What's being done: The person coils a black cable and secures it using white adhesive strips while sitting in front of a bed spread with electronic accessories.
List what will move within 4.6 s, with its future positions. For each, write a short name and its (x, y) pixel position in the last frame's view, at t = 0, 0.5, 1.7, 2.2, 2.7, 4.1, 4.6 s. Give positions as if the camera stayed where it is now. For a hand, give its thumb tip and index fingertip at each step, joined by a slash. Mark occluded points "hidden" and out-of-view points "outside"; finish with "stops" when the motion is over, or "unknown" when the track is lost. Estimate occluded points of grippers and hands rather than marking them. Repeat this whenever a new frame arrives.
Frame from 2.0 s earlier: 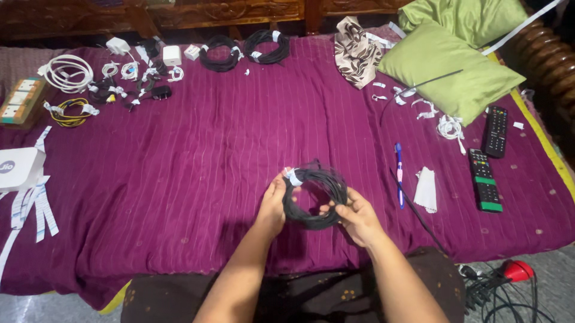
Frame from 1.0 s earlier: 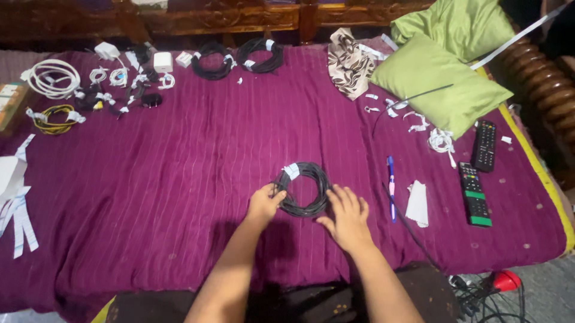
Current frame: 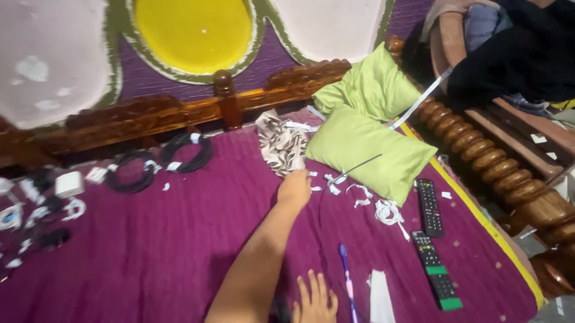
coiled black cable: (282, 310) (282, 310) (282, 310) (282, 310) (282, 310) outside outside
white adhesive strip: (301, 127) (301, 127) (305, 115) (327, 142) (335, 255) outside outside
leaf-patterned cloth: (281, 144) (250, 150) (213, 169) stops
left hand: (309, 179)/(308, 174) (294, 139)/(287, 136) (294, 137)/(294, 130) (315, 173)/(309, 169) (317, 289)/(319, 283) outside outside
right hand: (295, 299)/(303, 277) (303, 293)/(312, 274) (308, 278)/(316, 262) (314, 280)/(322, 264) (341, 263)/(342, 252) outside outside

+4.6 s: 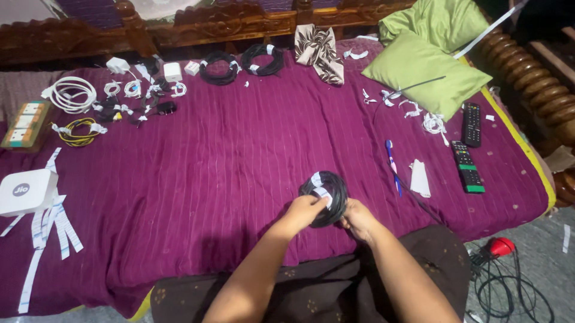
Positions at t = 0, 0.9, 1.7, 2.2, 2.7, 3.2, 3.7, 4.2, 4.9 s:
coiled black cable: (324, 197) (321, 193) (326, 188) (321, 185) (328, 201) (328, 202) (321, 200) (330, 196) (322, 187)
white adhesive strip: (324, 196) (341, 202) (337, 209) (345, 202) (343, 206) (337, 202) (325, 204) (327, 198) (321, 187)
left hand: (324, 198)/(317, 206) (338, 216)/(326, 192) (314, 209)/(312, 184) (323, 206)/(305, 175) (321, 213)/(316, 174) (316, 208)/(322, 190) (314, 218)/(326, 206) (321, 208)/(319, 196) (318, 195)/(311, 183)
right hand: (334, 210)/(334, 209) (342, 209)/(336, 207) (339, 193)/(345, 198) (346, 202)/(343, 194) (338, 195)/(332, 192) (340, 180)/(332, 182) (328, 200)/(330, 198) (339, 172)/(340, 167) (328, 201)/(324, 201)

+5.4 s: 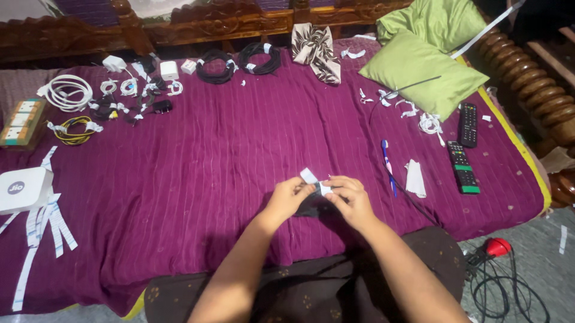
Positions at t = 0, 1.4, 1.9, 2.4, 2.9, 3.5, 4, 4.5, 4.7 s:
coiled black cable: (314, 199) (321, 208) (317, 208) (324, 206) (322, 209) (322, 209) (321, 207) (315, 207) (312, 209)
white adhesive strip: (317, 183) (327, 188) (326, 191) (329, 195) (329, 200) (329, 200) (323, 194) stops
left hand: (313, 190)/(310, 186) (315, 194)/(323, 189) (319, 193)/(321, 178) (321, 194)/(321, 190) (325, 198)/(323, 187) (328, 198)/(324, 193) (320, 188)/(318, 184) stops
right hand: (327, 196)/(327, 193) (334, 198)/(328, 189) (328, 198)/(326, 195) (331, 189)/(329, 185) (329, 190)/(327, 188) (330, 190)/(334, 185) (327, 187)/(326, 181) (327, 181)/(330, 176) (323, 183)/(328, 178)

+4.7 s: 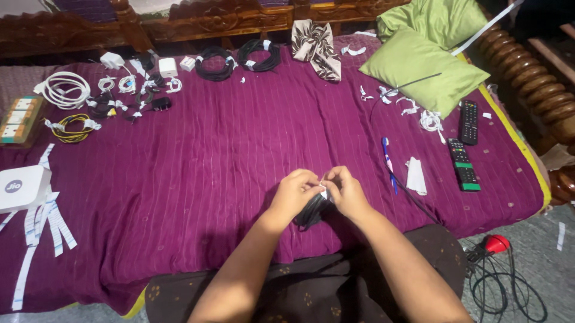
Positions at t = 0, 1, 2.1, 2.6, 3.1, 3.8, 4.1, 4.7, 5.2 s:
coiled black cable: (314, 208) (317, 204) (320, 198) (322, 199) (323, 198) (322, 195) (313, 189) (315, 170) (321, 166)
white adhesive strip: (323, 191) (321, 185) (322, 187) (324, 193) (322, 190) (317, 184) (307, 167) (302, 149) (305, 150)
left hand: (321, 187)/(318, 180) (318, 187)/(315, 171) (329, 204)/(317, 182) (328, 197)/(321, 186) (328, 199)/(318, 181) (322, 193)/(306, 174) (309, 201)/(292, 178) (298, 182)/(297, 172) (313, 183)/(307, 174)
right hand: (326, 182)/(330, 177) (325, 186)/(325, 175) (326, 188)/(326, 179) (330, 193)/(327, 186) (328, 189)/(330, 179) (345, 176)/(348, 166) (346, 192)/(348, 185) (346, 191)/(343, 183) (333, 181)/(332, 176)

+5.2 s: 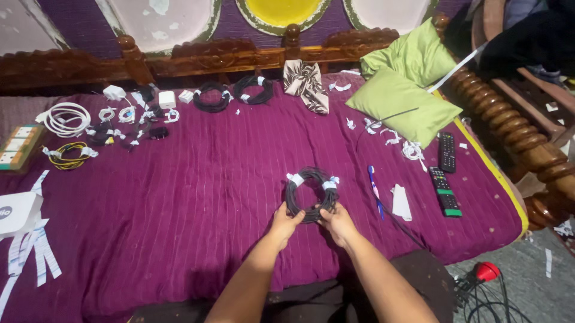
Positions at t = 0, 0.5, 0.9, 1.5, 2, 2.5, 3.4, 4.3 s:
coiled black cable: (311, 195) (314, 186) (236, 265) (236, 265) (236, 265) (236, 265) (236, 265) (308, 187)
white adhesive strip: (295, 179) (301, 171) (213, 264) (213, 264) (213, 264) (213, 264) (213, 264) (308, 163)
long white adhesive strip: (453, 71) (453, 71) (453, 71) (453, 71) (446, 110) (409, 147) (372, 165) (340, 185)
left hand: (303, 212)/(297, 203) (301, 211)/(289, 193) (318, 199)/(322, 187) (318, 265)/(319, 247) (324, 285)/(320, 270) (318, 274)/(320, 256) (298, 178)/(297, 169) (306, 191)/(299, 186)
right hand: (323, 209)/(321, 204) (324, 201)/(328, 199) (380, 188)/(387, 183) (381, 156)/(390, 151) (403, 141)/(416, 128) (381, 182)/(384, 174) (374, 178)/(371, 170) (345, 200)/(340, 191)

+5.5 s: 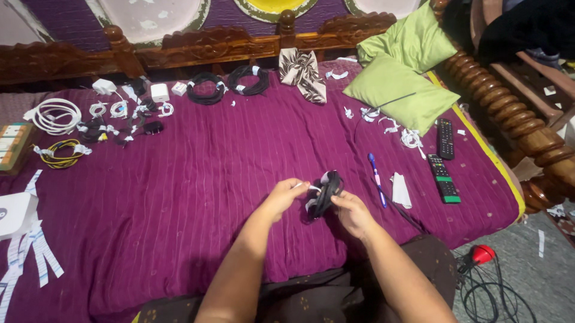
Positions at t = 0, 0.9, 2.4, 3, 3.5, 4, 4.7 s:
long white adhesive strip: (307, 187) (326, 197) (331, 186) (333, 185) (332, 172) (327, 178) (320, 191)
left hand: (307, 184)/(310, 188) (324, 200)/(320, 184) (326, 208)/(323, 189) (322, 210)/(320, 184) (321, 208)/(321, 182) (323, 208)/(323, 190) (316, 200)/(317, 183)
right hand: (333, 197)/(323, 193) (331, 196)/(324, 192) (328, 178)/(326, 177) (330, 183)/(329, 182) (328, 182)/(324, 184) (325, 184)/(325, 189) (335, 169)/(336, 165)

